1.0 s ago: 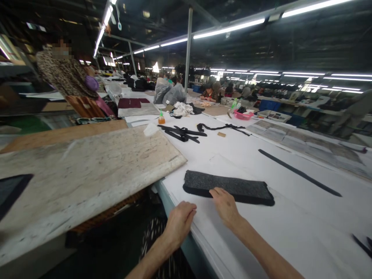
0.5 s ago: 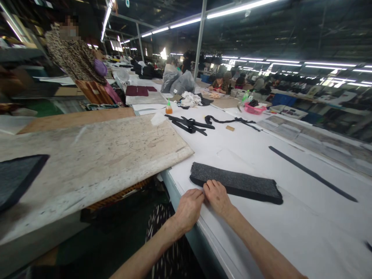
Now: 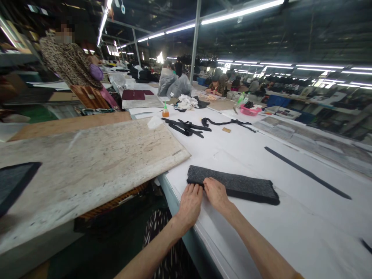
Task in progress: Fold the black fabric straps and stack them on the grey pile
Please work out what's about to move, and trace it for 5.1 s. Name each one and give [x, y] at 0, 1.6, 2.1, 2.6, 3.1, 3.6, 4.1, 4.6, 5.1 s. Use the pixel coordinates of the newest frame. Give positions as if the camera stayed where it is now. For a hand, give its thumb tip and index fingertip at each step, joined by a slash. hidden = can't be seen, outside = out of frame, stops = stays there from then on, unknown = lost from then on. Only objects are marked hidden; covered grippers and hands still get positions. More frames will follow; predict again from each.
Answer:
black fabric strap: [231, 193] [366, 231] [270, 230] [265, 229] [262, 231] [262, 230] [263, 230] [263, 232] [245, 227]
left hand: [196, 195]/[203, 188] [208, 198]/[214, 195] [224, 203]/[222, 214] [209, 219]/[218, 214] [208, 213]/[211, 218] [202, 226]/[210, 223] [202, 224]/[210, 218] [190, 214]/[199, 212] [194, 217]/[190, 230]
right hand: [208, 183]/[204, 187] [353, 229]/[348, 225] [240, 230]/[233, 229] [231, 221]/[224, 217] [225, 217]/[222, 220] [227, 224]/[223, 222] [227, 224]/[218, 218] [229, 225]/[217, 217] [207, 227]/[200, 220]

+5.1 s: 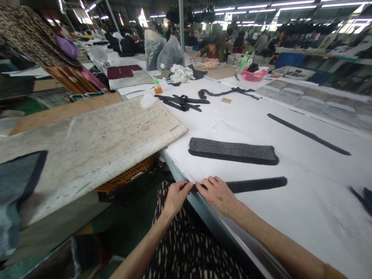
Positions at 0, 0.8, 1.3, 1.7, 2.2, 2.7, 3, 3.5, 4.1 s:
black fabric strap: [238, 186] [233, 189] [216, 196] [197, 194] [196, 194] [199, 195] [204, 194] [194, 197] [195, 198]
left hand: [192, 183]/[190, 193] [187, 186]/[185, 194] [178, 189]/[176, 196] [166, 190]/[164, 194] [186, 184]/[186, 189] [198, 190]/[195, 200] [197, 191]/[196, 200] [184, 194]/[181, 205] [183, 196]/[179, 206]
right hand: [205, 190]/[198, 185] [224, 189]/[216, 188] [230, 194]/[222, 192] [209, 193]/[207, 194] [209, 193]/[208, 195] [213, 192]/[211, 193] [233, 189]/[226, 188] [220, 195]/[218, 196] [231, 194]/[224, 193]

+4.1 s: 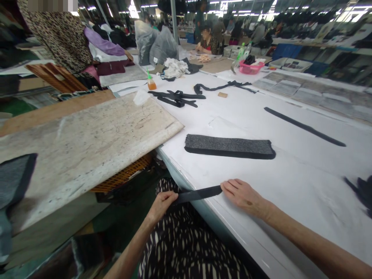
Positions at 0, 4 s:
left hand: [180, 194]/[176, 205] [204, 170]/[208, 171]

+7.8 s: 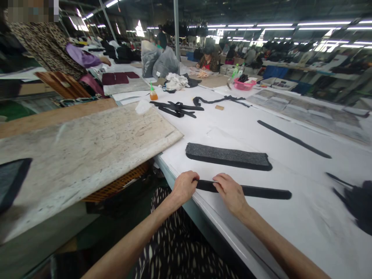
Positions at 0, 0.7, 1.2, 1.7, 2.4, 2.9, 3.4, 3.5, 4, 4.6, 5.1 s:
black fabric strap: [243, 190] [238, 193] [238, 193] [239, 193] [240, 195] [229, 194] [223, 195] [222, 195] [205, 201] [189, 203] [194, 204]
left hand: [194, 182]/[199, 181] [188, 181]/[193, 185] [186, 190]/[191, 189] [188, 189]/[193, 187] [174, 185]/[182, 183] [183, 186]/[181, 195] [176, 190]/[174, 198] [176, 191]/[174, 198] [164, 196]/[161, 202] [157, 191]/[157, 195] [192, 200]/[190, 209]
right hand: [215, 183]/[210, 183] [206, 184]/[203, 186] [206, 188]/[202, 189] [204, 190]/[199, 185] [206, 191]/[199, 186] [197, 194]/[193, 192] [211, 195]/[205, 193] [213, 196]/[206, 194] [219, 199]/[211, 198] [202, 203]/[199, 204] [204, 202]/[201, 202]

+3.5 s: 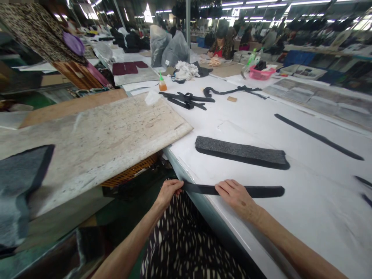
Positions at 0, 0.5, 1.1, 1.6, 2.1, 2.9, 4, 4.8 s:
black fabric strap: [232, 191] [213, 195] [197, 196] [202, 197] [203, 197] [200, 201] [218, 206] [241, 207]
left hand: [184, 183]/[182, 189] [173, 186]/[170, 192] [166, 181]/[166, 185] [201, 194]/[198, 201] [197, 195]/[194, 201] [186, 200]/[182, 209] [214, 204]/[214, 213] [229, 206]/[228, 211]
right hand: [222, 191]/[216, 188] [229, 195]/[221, 192] [211, 196]/[208, 197] [213, 197]/[210, 195] [223, 196]/[217, 193] [238, 197]/[230, 193] [221, 202]/[227, 211] [271, 209]/[264, 195]

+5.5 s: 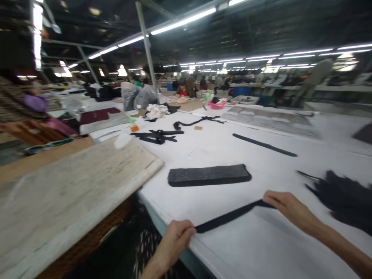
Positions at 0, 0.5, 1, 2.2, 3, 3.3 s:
black fabric strap: hidden hidden hidden [213, 189] [297, 180] [334, 176]
left hand: [195, 228]/[191, 243] [183, 219]/[180, 237] [184, 222]/[189, 224] [183, 201]/[188, 196] [185, 198]/[191, 187] [184, 192]/[191, 182]

